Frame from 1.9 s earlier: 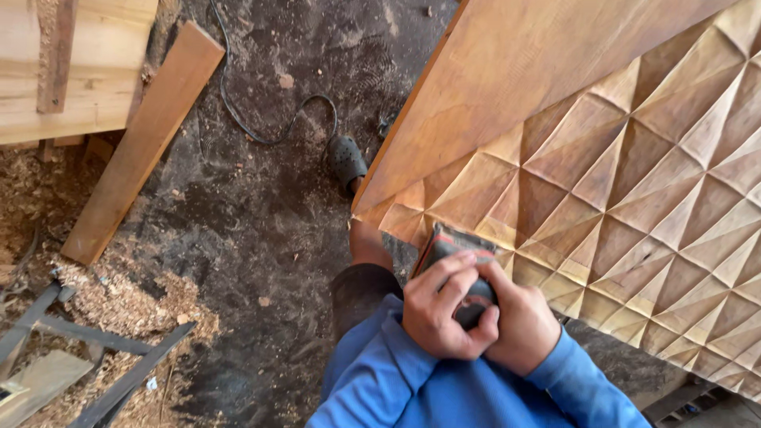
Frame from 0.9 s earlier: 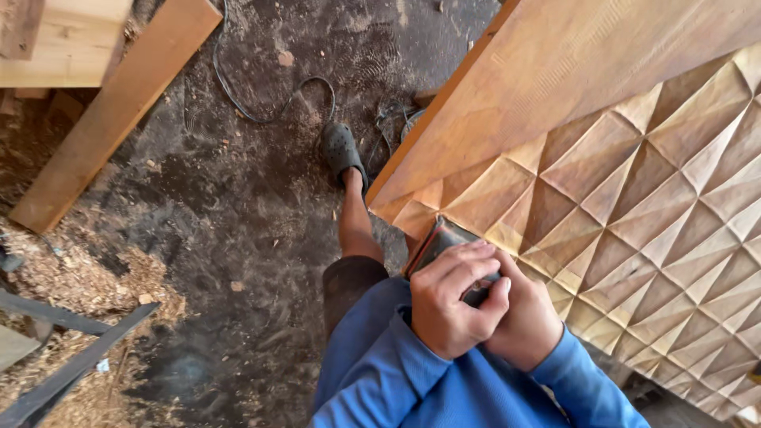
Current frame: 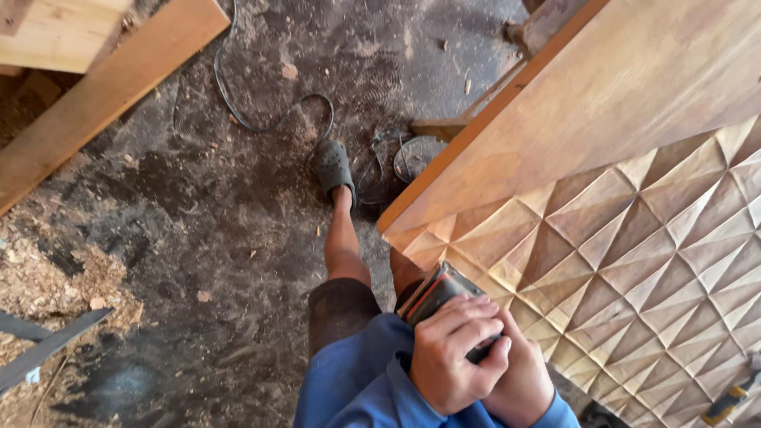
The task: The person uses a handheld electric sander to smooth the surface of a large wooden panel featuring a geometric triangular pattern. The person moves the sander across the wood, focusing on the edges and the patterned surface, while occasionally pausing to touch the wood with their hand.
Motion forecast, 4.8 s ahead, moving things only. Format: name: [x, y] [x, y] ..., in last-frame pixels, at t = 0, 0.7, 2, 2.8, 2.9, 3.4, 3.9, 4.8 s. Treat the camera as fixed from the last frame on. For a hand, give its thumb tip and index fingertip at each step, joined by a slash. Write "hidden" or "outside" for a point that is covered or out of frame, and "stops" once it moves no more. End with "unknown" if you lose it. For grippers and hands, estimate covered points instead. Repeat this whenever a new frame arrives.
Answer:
black and red electric palm sander: [452, 309] [455, 305] [460, 299] [463, 307] [463, 323] [464, 334] [446, 323] [541, 315]
left hand: [508, 328]/[500, 311] [511, 336]/[505, 319] [499, 333]/[486, 318] [496, 339]/[483, 324] [497, 350]/[483, 334] [494, 353]/[482, 340] [490, 343]/[486, 332] [578, 379]/[611, 352]
right hand: [465, 347]/[474, 301] [459, 353]/[478, 305] [478, 352]/[478, 306] [493, 344]/[479, 305] [486, 358]/[472, 311] [476, 363]/[459, 312] [452, 363]/[454, 326] [498, 344]/[536, 331]

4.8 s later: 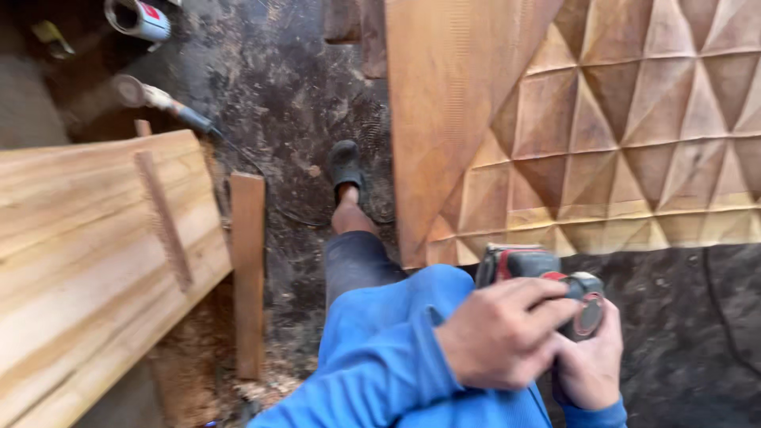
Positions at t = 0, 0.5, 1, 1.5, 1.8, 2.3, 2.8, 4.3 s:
black and red electric palm sander: [540, 287] [519, 296] [491, 295] [503, 256] [491, 268] [488, 274] [488, 269] [500, 262]
left hand: [554, 347]/[571, 307] [459, 252]/[466, 240] [482, 135]/[491, 125] [476, 258]/[514, 225] [499, 280]/[511, 241] [493, 282]/[510, 252] [497, 275]/[512, 249] [500, 270]/[525, 239]
right hand: [545, 318]/[583, 281] [521, 321]/[536, 315] [475, 315]/[518, 313] [470, 273]/[519, 286] [454, 294]/[501, 304] [460, 299]/[496, 305] [462, 290]/[498, 298] [467, 283]/[506, 294]

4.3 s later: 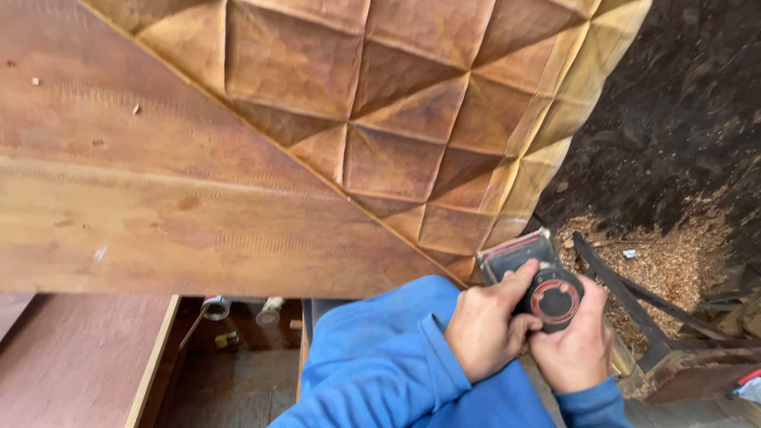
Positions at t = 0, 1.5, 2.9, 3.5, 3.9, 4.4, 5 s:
black and red electric palm sander: [534, 281] [595, 308] [473, 359] [446, 350] [440, 349] [413, 343] [432, 343]
left hand: [531, 328]/[528, 263] [586, 367]/[609, 316] [500, 388]/[481, 375] [453, 371]/[447, 371] [448, 369]/[440, 371] [418, 356]/[414, 360] [434, 356]/[427, 357]
right hand: [529, 314]/[575, 279] [578, 327]/[640, 304] [516, 360]/[493, 346] [481, 354]/[458, 336] [472, 351]/[453, 336] [444, 346]/[416, 330] [457, 347]/[438, 337]

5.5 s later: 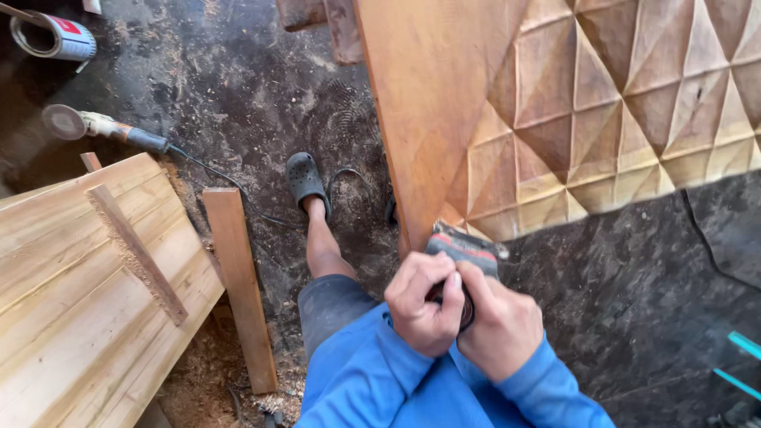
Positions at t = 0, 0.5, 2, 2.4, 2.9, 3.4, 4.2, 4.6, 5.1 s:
black and red electric palm sander: [459, 269] [502, 232] [497, 273] [555, 220] [586, 282] [458, 324] [426, 280] [420, 296] [420, 274]
left hand: [454, 272]/[451, 264] [503, 205]/[499, 205] [497, 260]/[497, 262] [527, 193]/[527, 199] [449, 292]/[435, 242] [482, 384]/[438, 338] [438, 308]/[439, 298] [435, 295]/[439, 287] [437, 300]/[435, 293]
right hand: [457, 298]/[454, 269] [498, 247]/[513, 217] [489, 296]/[484, 253] [543, 244]/[585, 212] [582, 304]/[634, 276] [462, 334]/[468, 296] [451, 315]/[453, 279] [451, 315]/[445, 272] [455, 321]/[459, 278]

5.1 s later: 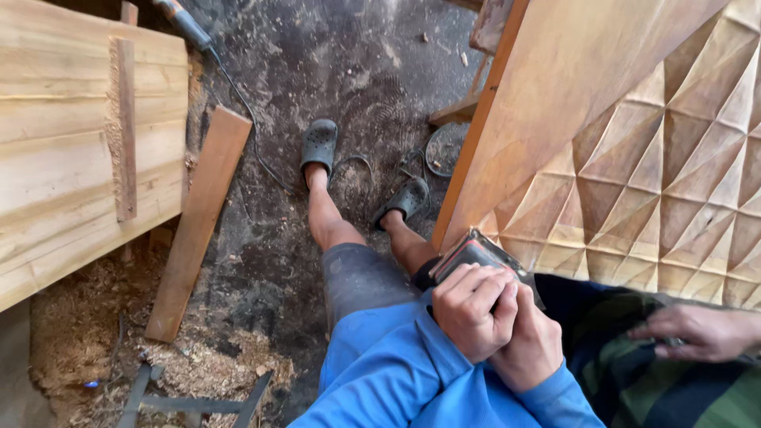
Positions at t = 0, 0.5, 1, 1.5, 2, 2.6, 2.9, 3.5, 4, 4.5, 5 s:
black and red electric palm sander: [477, 269] [474, 286] [478, 280] [486, 298] [488, 309] [477, 290] [491, 268] [496, 268] [498, 272] [524, 315] [586, 340]
left hand: [507, 291]/[505, 286] [510, 289]/[508, 282] [509, 289]/[506, 285] [520, 323]/[518, 317] [559, 353]/[540, 322] [519, 311]/[504, 299] [507, 280]/[496, 281] [504, 277]/[493, 278] [506, 281]/[494, 281] [564, 354]/[547, 344] [575, 351]/[577, 337]
right hand: [478, 328]/[500, 289] [476, 327]/[501, 287] [472, 327]/[499, 286] [492, 333]/[524, 283] [595, 282]/[548, 246] [585, 295]/[542, 250] [471, 322]/[494, 296] [467, 314]/[492, 286] [469, 317]/[495, 292] [496, 361]/[528, 315] [534, 375]/[591, 324]

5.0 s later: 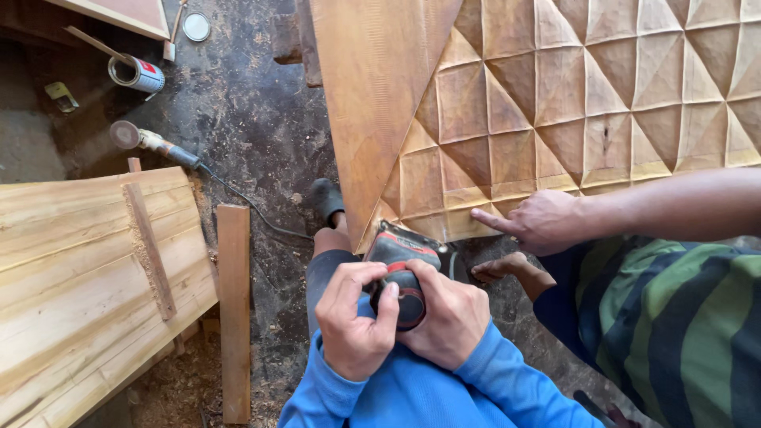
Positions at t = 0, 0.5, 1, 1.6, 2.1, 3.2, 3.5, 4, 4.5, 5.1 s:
black and red electric palm sander: [403, 273] [373, 241] [364, 228] [359, 225] [359, 221] [359, 215] [359, 229] [407, 196] [417, 222] [403, 218]
left hand: [387, 283]/[379, 271] [361, 260]/[351, 238] [356, 250]/[343, 234] [353, 247]/[336, 236] [359, 245]/[344, 233] [346, 233]/[340, 218] [353, 214]/[333, 226] [437, 206]/[422, 183] [445, 206]/[436, 209] [419, 201]/[408, 203]
right hand: [385, 317]/[404, 259] [352, 280]/[381, 229] [354, 271]/[379, 217] [352, 268]/[370, 212] [342, 265]/[377, 214] [362, 263]/[381, 198] [360, 267]/[375, 201] [427, 256]/[453, 198] [451, 271]/[470, 221] [439, 274]/[456, 220]

